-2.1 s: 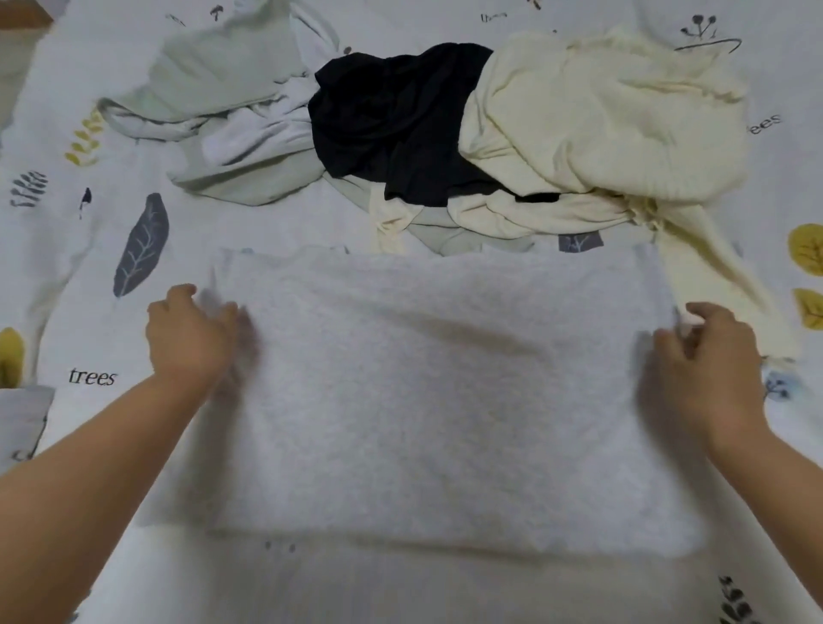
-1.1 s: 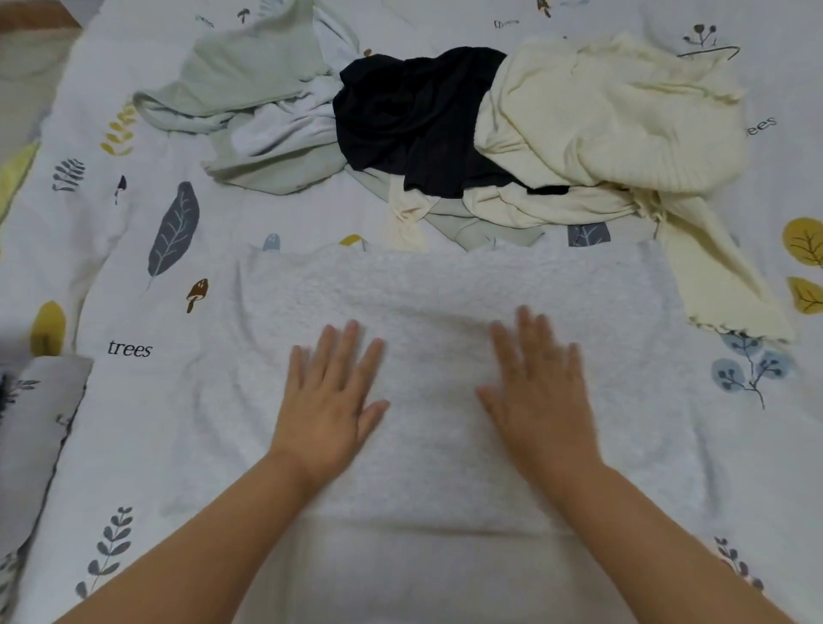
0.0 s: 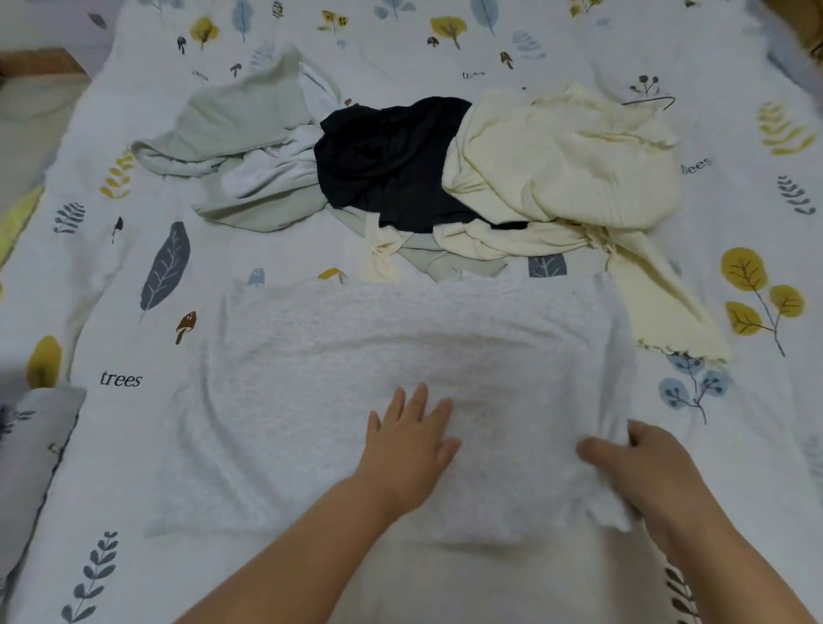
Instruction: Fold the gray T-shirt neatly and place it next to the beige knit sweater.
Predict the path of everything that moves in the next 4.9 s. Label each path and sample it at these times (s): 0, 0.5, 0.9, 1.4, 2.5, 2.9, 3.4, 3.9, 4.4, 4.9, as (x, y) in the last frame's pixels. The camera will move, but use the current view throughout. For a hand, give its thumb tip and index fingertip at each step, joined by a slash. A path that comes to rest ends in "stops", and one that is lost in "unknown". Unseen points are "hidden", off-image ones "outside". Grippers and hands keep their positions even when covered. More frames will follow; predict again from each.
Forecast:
gray T-shirt: (405, 373) (340, 349) (291, 397) (305, 409) (245, 403) (245, 403) (245, 403) (257, 416) (235, 451) (286, 409)
left hand: (453, 432)/(445, 389) (214, 307)/(291, 311) (281, 397)/(249, 328) (208, 331)/(230, 331) (232, 405)/(217, 393) (226, 372)/(214, 342) (211, 511)/(216, 461) (151, 540)/(185, 511) (137, 494)/(140, 472) (276, 446)/(286, 393)
right hand: (575, 449)/(581, 460) (245, 391)/(239, 346) (303, 470)/(311, 418) (372, 419)/(382, 375) (253, 387)/(250, 334) (344, 364)/(365, 313) (299, 493)/(334, 437) (384, 586)/(358, 508) (372, 497)/(363, 498) (299, 437)/(318, 384)

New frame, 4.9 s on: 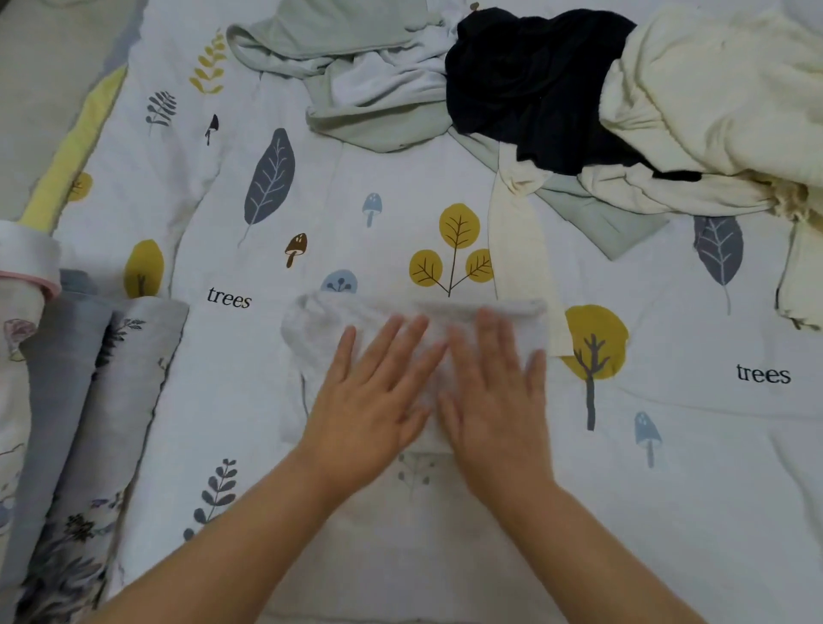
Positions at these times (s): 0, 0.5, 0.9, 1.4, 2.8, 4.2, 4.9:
gray T-shirt: (431, 354) (424, 376) (422, 377) (397, 413) hidden hidden hidden
left hand: (422, 394)/(429, 336) (318, 344)/(292, 349) (363, 356)/(352, 353) (249, 412)/(265, 361) unknown
right hand: (449, 387)/(462, 331) (508, 368)/(536, 347) (483, 367)/(487, 362) (541, 365)/(543, 357) outside outside unknown

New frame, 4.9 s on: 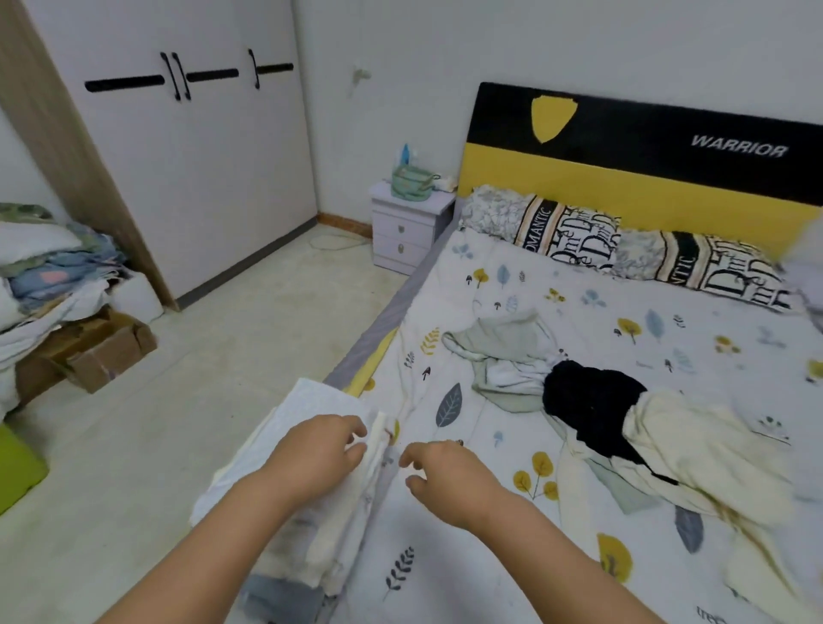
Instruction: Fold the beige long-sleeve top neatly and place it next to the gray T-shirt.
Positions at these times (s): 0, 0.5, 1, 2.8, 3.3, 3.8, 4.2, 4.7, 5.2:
beige lace-up long-sleeve top: (707, 457) (707, 457) (707, 457) hidden (679, 553) (743, 570) outside outside outside
left hand: (366, 434)/(370, 419) (563, 461)/(563, 450) (713, 501)/(701, 493) unknown
right hand: (407, 467)/(396, 452) (624, 534)/(608, 508) outside/(804, 571) unknown

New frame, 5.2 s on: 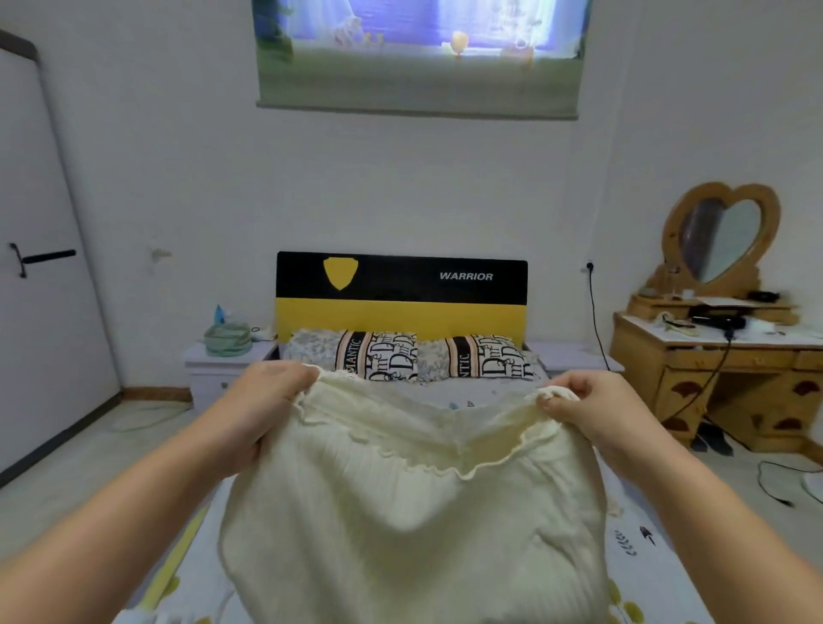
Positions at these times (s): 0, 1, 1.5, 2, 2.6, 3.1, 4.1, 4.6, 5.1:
beige lace-up long-sleeve top: (418, 528) (397, 482) (423, 504) (418, 548) (420, 574) (429, 611) outside outside outside
left hand: (317, 376)/(324, 396) (412, 388)/(420, 396) (331, 388)/(337, 403) (312, 433)/(316, 397) (303, 469)/(319, 458) (316, 467)/(316, 463) (346, 573)/(334, 575) (335, 621)/outside (199, 552)/(162, 598)
right hand: (535, 400)/(535, 402) (367, 491)/(393, 428) (519, 423)/(494, 399) (577, 445)/(566, 442) (579, 465)/(556, 473) (589, 608)/(587, 590) (600, 622)/(601, 600) (616, 578)/(630, 607) outside

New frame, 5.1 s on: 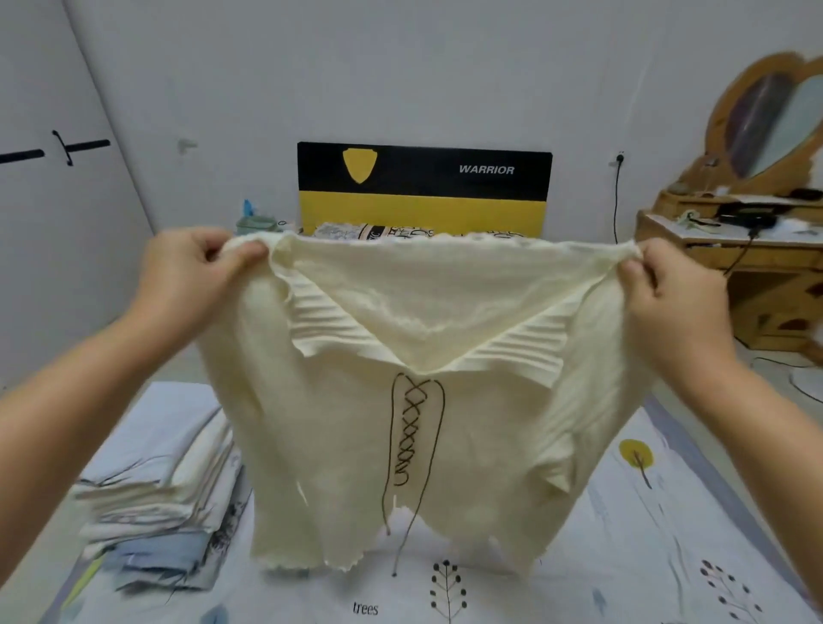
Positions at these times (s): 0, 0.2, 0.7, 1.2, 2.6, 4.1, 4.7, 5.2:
beige lace-up long-sleeve top: (418, 405) (419, 380) (424, 486) (429, 467) (430, 505) (422, 514) (428, 500) (434, 477)
left hand: (259, 237)/(242, 267) (226, 138)/(202, 180) (339, 384)/(315, 397) (361, 397)/(359, 403) (364, 524)/(358, 511) (400, 525)/(395, 496) (307, 528)/(307, 526) (401, 459)/(407, 462)
right hand: (625, 257)/(626, 283) (689, 148)/(686, 179) (532, 382)/(540, 399) (499, 405)/(500, 413) (503, 524)/(503, 512) (435, 520)/(443, 492) (409, 536)/(402, 512) (410, 524)/(399, 515)

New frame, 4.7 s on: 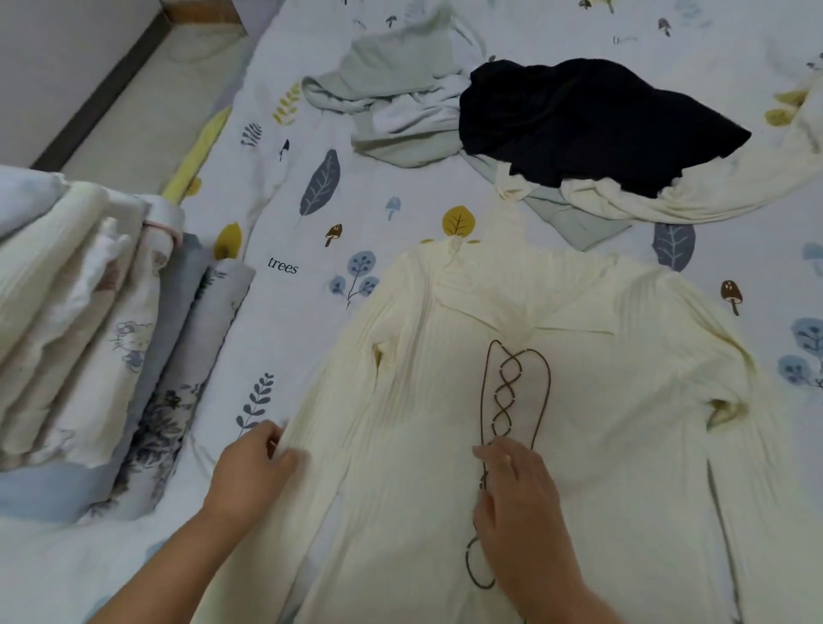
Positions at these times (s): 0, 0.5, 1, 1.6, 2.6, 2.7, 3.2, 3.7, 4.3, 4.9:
beige lace-up long-sleeve top: (527, 431) (565, 442) (560, 443) (561, 443) (533, 448) (529, 448) (525, 450) (525, 450) (536, 458) (509, 444)
left hand: (289, 453)/(283, 459) (476, 406)/(494, 416) (446, 346)/(415, 333) (422, 321)/(422, 287) (422, 277)/(411, 268) (411, 281)/(409, 281) (487, 319)/(487, 281) (514, 422)/(510, 370) (637, 522)/(649, 512) (469, 506)/(465, 509)
right hand: (481, 507)/(470, 456) (486, 547)/(462, 493) (554, 495)/(604, 469) (621, 574)/(621, 560) (641, 601)/(642, 577) (651, 610)/(652, 579) (620, 561)/(657, 540) (701, 583)/(695, 564) outside (575, 527)/(569, 483)

